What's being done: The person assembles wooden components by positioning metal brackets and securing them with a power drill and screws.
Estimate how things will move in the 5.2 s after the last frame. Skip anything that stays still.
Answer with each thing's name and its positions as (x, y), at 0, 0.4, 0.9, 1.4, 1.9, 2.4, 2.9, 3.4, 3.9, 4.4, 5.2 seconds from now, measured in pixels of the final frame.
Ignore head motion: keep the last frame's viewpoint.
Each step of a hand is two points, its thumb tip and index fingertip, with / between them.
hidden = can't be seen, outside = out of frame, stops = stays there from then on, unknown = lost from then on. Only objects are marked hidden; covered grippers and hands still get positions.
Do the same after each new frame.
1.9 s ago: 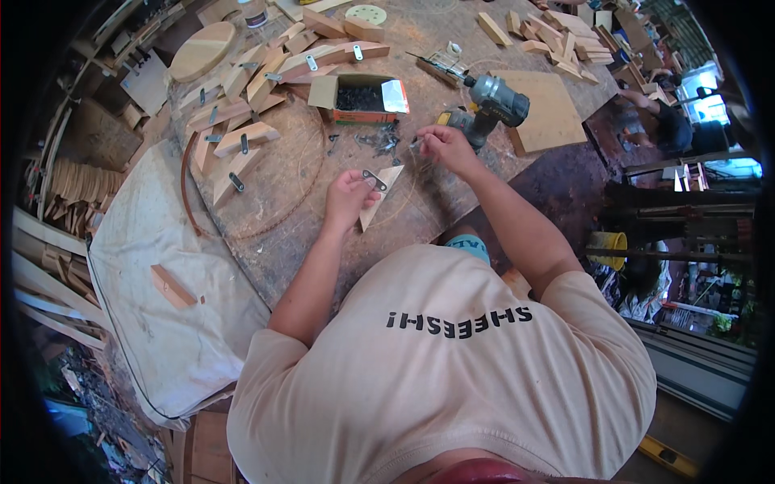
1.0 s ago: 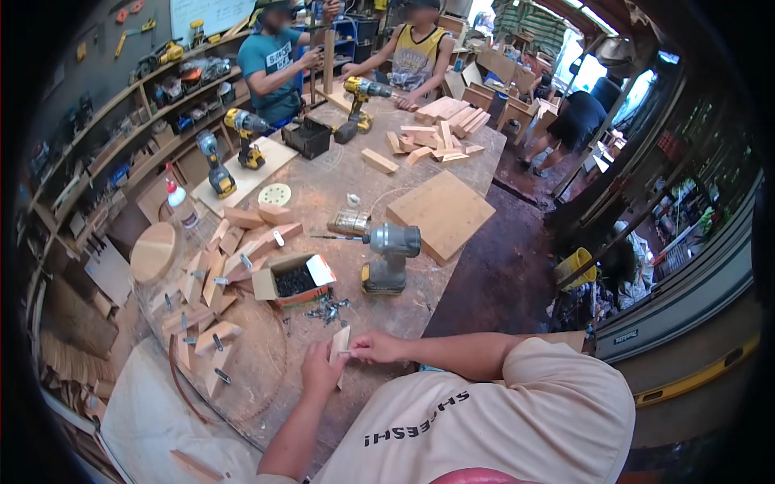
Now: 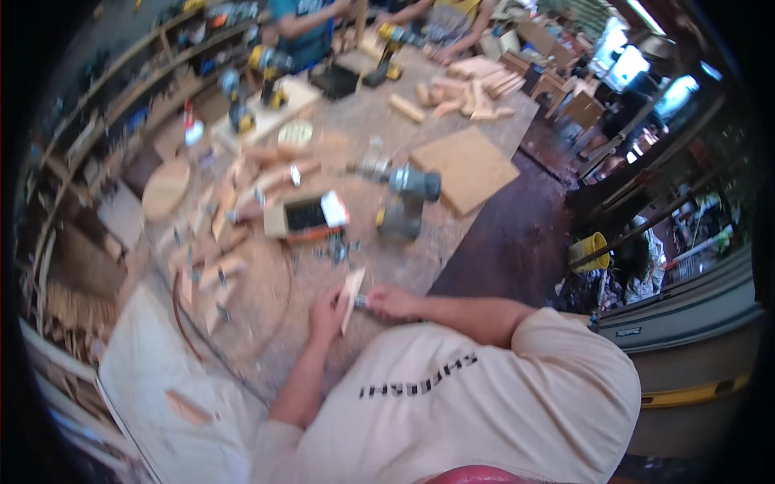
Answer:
grey cordless impact driver: (408, 197) (408, 197) (408, 197) (408, 197) (408, 197) (408, 197) (408, 197) (408, 197) (408, 197) (411, 195) (410, 263)
left hand: (344, 296)/(341, 284) (340, 289)/(342, 278) (341, 292)/(343, 280) (349, 296)/(343, 286) (347, 293)/(342, 285) (345, 292)/(342, 289) (346, 291)/(340, 289) (347, 291)/(340, 287) (335, 287)/(330, 280) (333, 184)/(331, 163) (339, 268)/(342, 260)
right hand: (368, 301)/(368, 304) (368, 297)/(370, 301) (362, 297)/(366, 302) (356, 298)/(361, 303) (354, 296)/(362, 306) (353, 296)/(358, 308) (349, 294)/(354, 306) (393, 268)/(394, 274) (446, 239)/(443, 216) (402, 202)/(407, 183) (415, 269)/(403, 250)

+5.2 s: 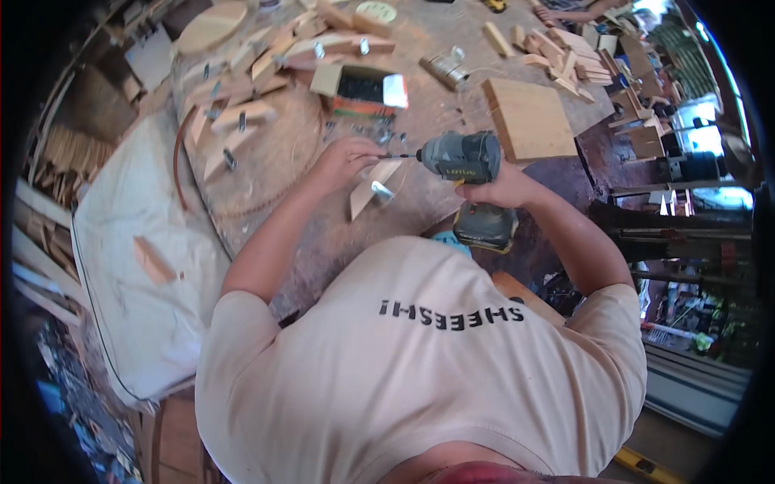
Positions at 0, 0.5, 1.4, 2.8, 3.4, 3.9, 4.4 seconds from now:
trapezoid wooden block: (372, 188) (369, 194) (368, 195) (368, 195) (363, 196) (353, 182) (353, 182)
grey cordless impact driver: (470, 175) (450, 172) (439, 170) (435, 168) (409, 175) (408, 179) (417, 177)
small black screw: (383, 156) (376, 185) (376, 187) (377, 185) hidden hidden hidden
left hand: (373, 156)/(379, 150) (360, 186)/(383, 177) (364, 189)/(384, 180) (368, 188)/(384, 179) (366, 182)/(377, 164) (427, 184)/(422, 152) (424, 173)/(426, 151)
right hand: (460, 187)/(453, 163) (447, 189)/(437, 169) (439, 186)/(434, 170) (438, 186)/(435, 169) (433, 201)/(436, 186) (429, 213)/(429, 192) (433, 215)/(431, 193)

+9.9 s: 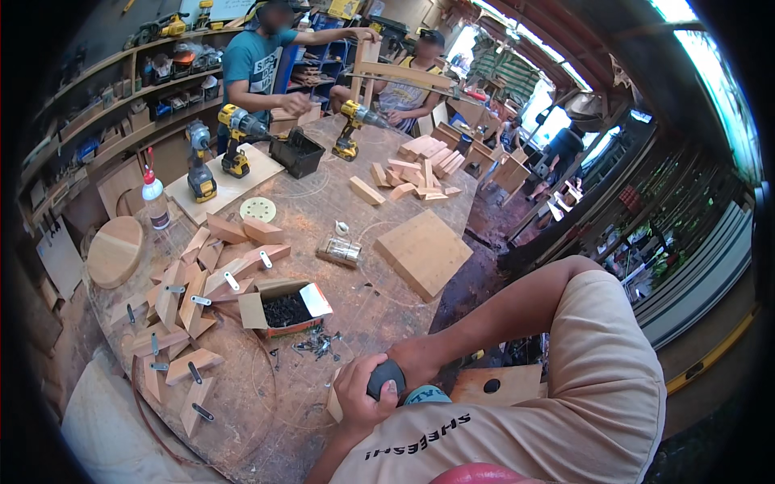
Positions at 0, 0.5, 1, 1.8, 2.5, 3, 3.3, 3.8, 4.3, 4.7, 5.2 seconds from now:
grey cordless impact driver: (386, 380) (386, 380) (386, 380) (385, 381) (389, 379) (396, 383) (402, 368) (399, 373) (392, 372) (391, 364) (358, 365)
left hand: (394, 379)/(380, 355) (394, 379)/(380, 356) (394, 379)/(380, 356) (392, 380)/(378, 356) (392, 377)/(381, 354) (394, 381)/(384, 359) (396, 371)/(382, 347) (398, 375)/(381, 352) (395, 374)/(376, 351) (358, 408)/(331, 382) (301, 400)/(293, 390)
right hand: (407, 390)/(396, 374) (405, 390)/(395, 374) (406, 389)/(395, 375) (405, 390)/(395, 374) (408, 393)/(399, 376) (414, 390)/(407, 378) (415, 381)/(399, 377) (413, 384)/(394, 379) (402, 385)/(382, 378) (409, 373)/(396, 367) (371, 377)/(354, 368)

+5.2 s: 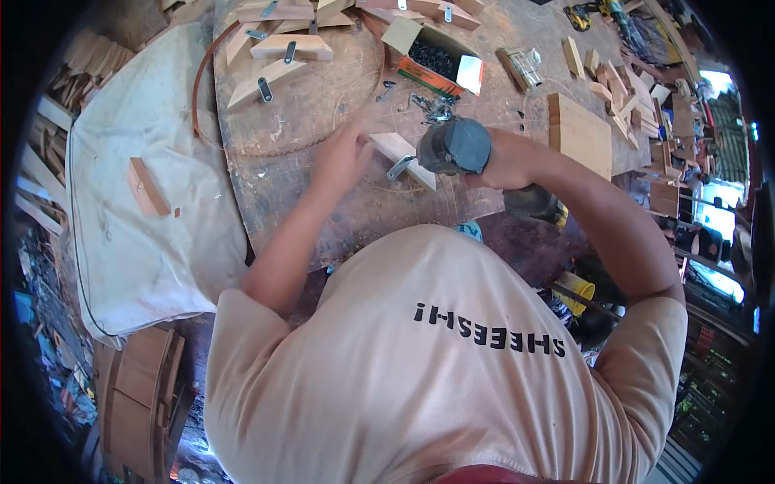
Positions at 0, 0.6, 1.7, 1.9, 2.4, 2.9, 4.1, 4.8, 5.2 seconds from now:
trapezoid wooden block: (402, 159) (405, 157) (406, 157) (407, 158) (398, 162) (399, 152) outside outside outside
small flat metal bracket: (398, 168) (403, 163) (403, 163) (404, 163) (396, 165) (407, 156) outside outside outside
grey cordless impact driver: (466, 151) (467, 152) (465, 143) (464, 147) (509, 162) (536, 164) (536, 162) (538, 164) (522, 156)
left hand: (372, 146)/(374, 131) (400, 165)/(407, 175) (402, 165)/(408, 173) (401, 165)/(407, 175) (396, 160)/(394, 175) (397, 150)/(389, 167) outside (429, 101)/(421, 109) (423, 162)/(415, 161)
right hand: (468, 172)/(458, 152) (468, 177)/(459, 155) (476, 175)/(463, 153) (473, 172)/(462, 147) (498, 185)/(493, 151) (504, 156)/(518, 143) (516, 158)/(521, 153) (509, 158)/(519, 147) (491, 150)/(502, 141)

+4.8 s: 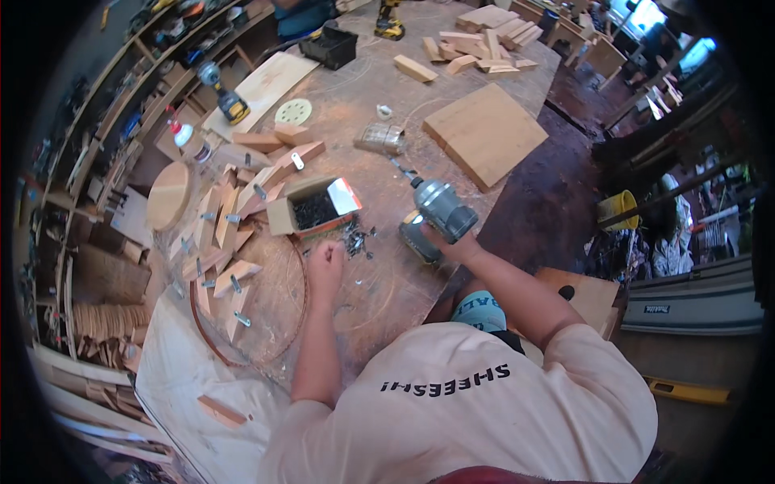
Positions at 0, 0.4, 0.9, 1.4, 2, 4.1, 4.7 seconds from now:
trapezoid wooden block: (414, 69) (414, 69) (414, 69) (414, 69) (414, 69) (465, 146) (502, 142)
left hand: (339, 242)/(341, 251) (379, 279)/(375, 281) (374, 276)/(371, 279) (371, 278)/(368, 280) (355, 215)/(347, 208) (378, 239)/(363, 222) (430, 216)/(384, 187)
right hand: (422, 229)/(425, 210) (409, 233)/(414, 213) (405, 231)/(409, 216) (411, 241)/(408, 212) (429, 107)/(423, 94) (481, 156)/(466, 153) (538, 156)/(513, 144)

